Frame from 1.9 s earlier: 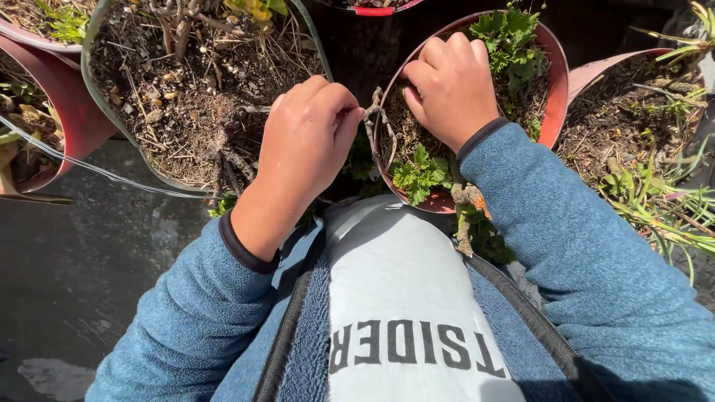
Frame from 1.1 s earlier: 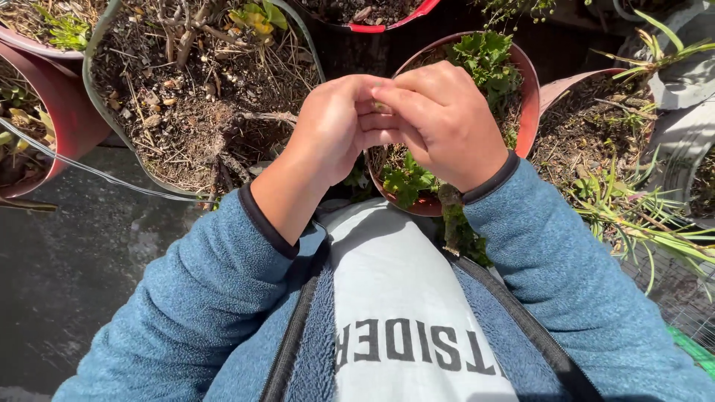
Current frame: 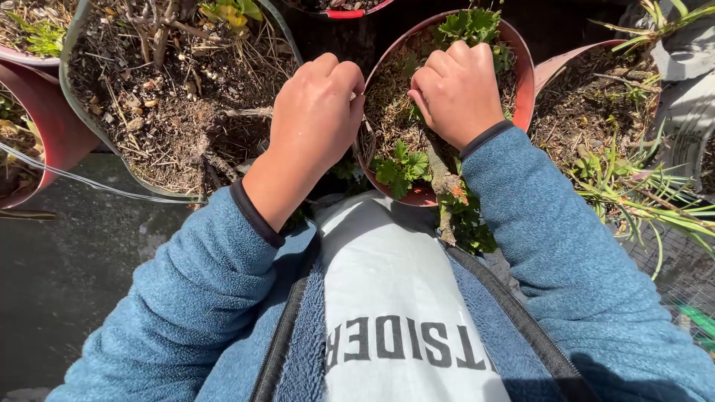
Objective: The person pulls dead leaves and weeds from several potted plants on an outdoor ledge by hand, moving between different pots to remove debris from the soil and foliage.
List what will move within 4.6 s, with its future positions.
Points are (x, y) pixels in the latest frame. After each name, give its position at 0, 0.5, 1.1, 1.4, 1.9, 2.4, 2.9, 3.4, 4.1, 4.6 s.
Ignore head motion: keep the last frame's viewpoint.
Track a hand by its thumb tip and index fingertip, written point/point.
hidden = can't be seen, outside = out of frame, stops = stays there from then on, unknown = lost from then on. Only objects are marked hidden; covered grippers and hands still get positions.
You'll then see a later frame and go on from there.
left hand: (358, 96)/(352, 93) (405, 40)/(419, 74) (375, 100)/(372, 95) (377, 107)/(369, 103) (398, 89)/(388, 93) (341, 24)/(349, 60) (379, 94)/(382, 85) (379, 88)/(379, 86) (380, 83)/(374, 80) (392, 69)/(388, 67)
right hand: (413, 89)/(426, 89) (399, 88)/(427, 64) (410, 108)/(426, 99) (412, 98)/(424, 102) (459, 75)/(465, 76) (464, 95)/(460, 71) (410, 94)/(415, 91) (417, 90)/(422, 92) (443, 89)/(450, 86) (441, 91)/(448, 88)

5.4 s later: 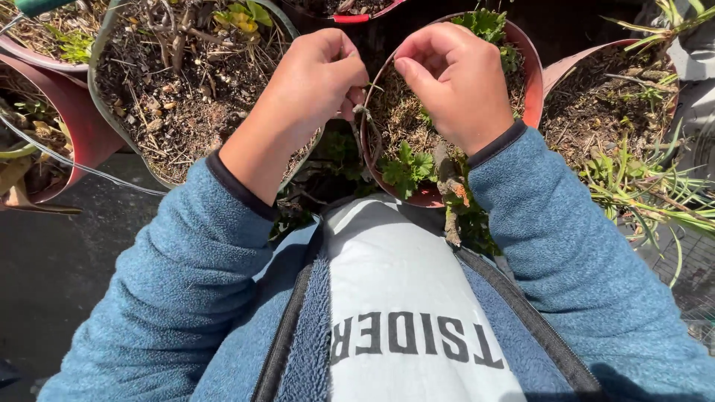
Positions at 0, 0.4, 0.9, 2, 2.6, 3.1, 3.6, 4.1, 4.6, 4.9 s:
left hand: (364, 67)/(360, 72) (356, 40)/(362, 45) (369, 95)/(373, 90) (342, 61)/(338, 57) (340, 56)/(335, 61) (387, 105)/(382, 100) (386, 94)/(380, 91) (403, 86)/(383, 104) (616, 32)/(561, 74) outside
right hand: (401, 62)/(404, 57) (397, 86)/(389, 60) (410, 105)/(419, 101) (410, 99)/(417, 95) (388, 119)/(398, 106) (409, 97)/(417, 94) (484, 120)/(488, 117) (465, 122)/(474, 127) (694, 218)/(699, 221) outside

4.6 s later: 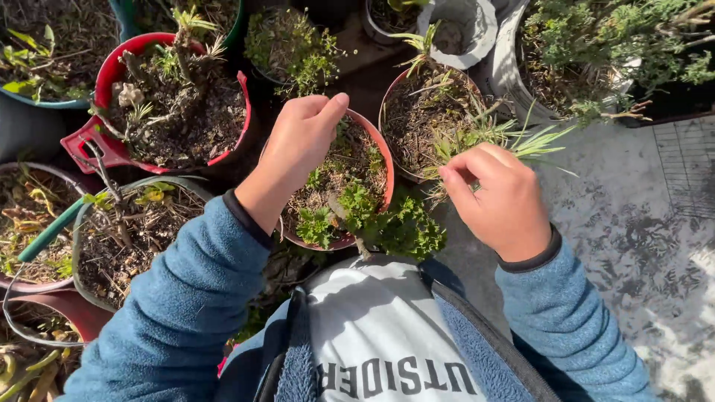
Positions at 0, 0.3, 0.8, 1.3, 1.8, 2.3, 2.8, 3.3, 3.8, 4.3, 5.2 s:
left hand: (344, 96)/(338, 129) outside (330, 116)/(329, 116) (341, 245)/(346, 245) (431, 304)/(429, 299) (451, 262)/(446, 259) (428, 201)/(423, 195) (378, 128)/(379, 125) (383, 134)/(382, 135) (378, 105)/(376, 105) unknown
right hand: (446, 169)/(454, 169) (571, 169)/(576, 174) (519, 170)/(522, 178) (501, 211)/(500, 211) (497, 274)/(496, 266) (562, 225)/(562, 209) (533, 146)/(530, 130) (492, 100)/(483, 99) (481, 108)/(478, 103) (476, 104)/(475, 98) (479, 101)/(481, 94)

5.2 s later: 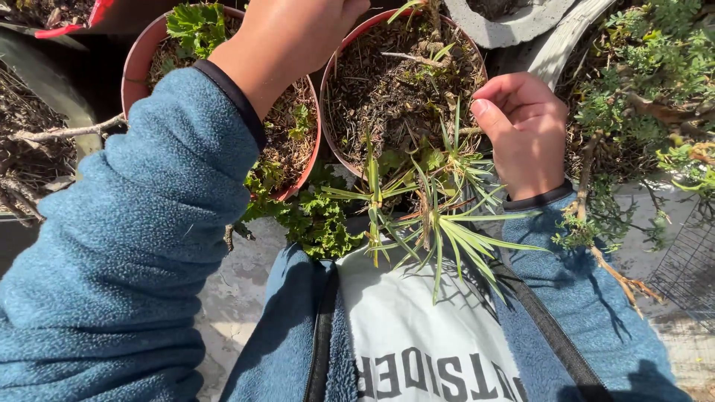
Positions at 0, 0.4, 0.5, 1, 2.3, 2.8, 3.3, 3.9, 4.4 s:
right hand: (476, 105)/(482, 97) (482, 92)/(487, 83) (497, 89)/(506, 80) (480, 93)/(484, 86) (487, 91)/(488, 84) (481, 94)/(484, 88) (484, 96)/(487, 94) (453, 79)/(475, 77) (516, 18)/(514, 24)

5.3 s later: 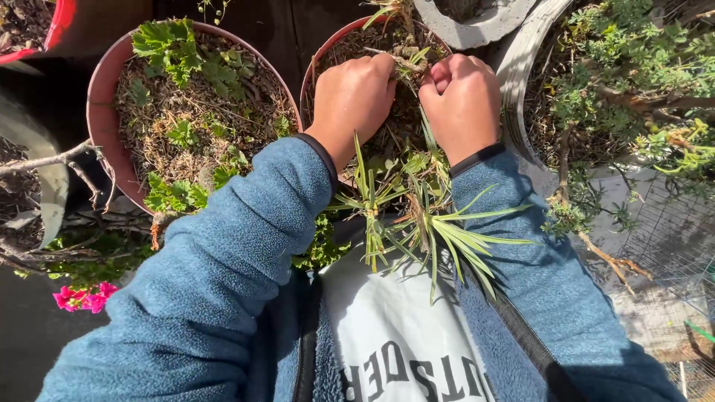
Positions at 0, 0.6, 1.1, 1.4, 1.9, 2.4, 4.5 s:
left hand: (392, 81)/(382, 79) (385, 66)/(380, 65) (391, 94)/(382, 77) (394, 86)/(384, 74) (386, 79)/(382, 73) (383, 79)/(380, 74) (370, 96)/(363, 77)
right hand: (430, 75)/(441, 81) (450, 53)/(469, 38) (418, 82)/(438, 67) (421, 75)/(434, 66) (461, 51)/(463, 54) (432, 77)/(441, 64) (412, 105)/(428, 91)

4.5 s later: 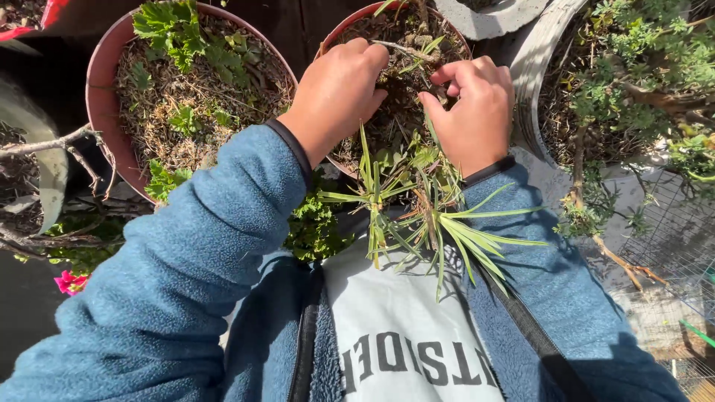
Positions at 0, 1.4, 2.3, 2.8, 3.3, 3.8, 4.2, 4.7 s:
right hand: (423, 100)/(440, 85) (429, 88)/(446, 77) (428, 69)/(442, 70) (478, 16)/(479, 13) (436, 66)/(450, 52) (442, 59)/(450, 58) (484, 23)/outside (451, 95)/(460, 94)

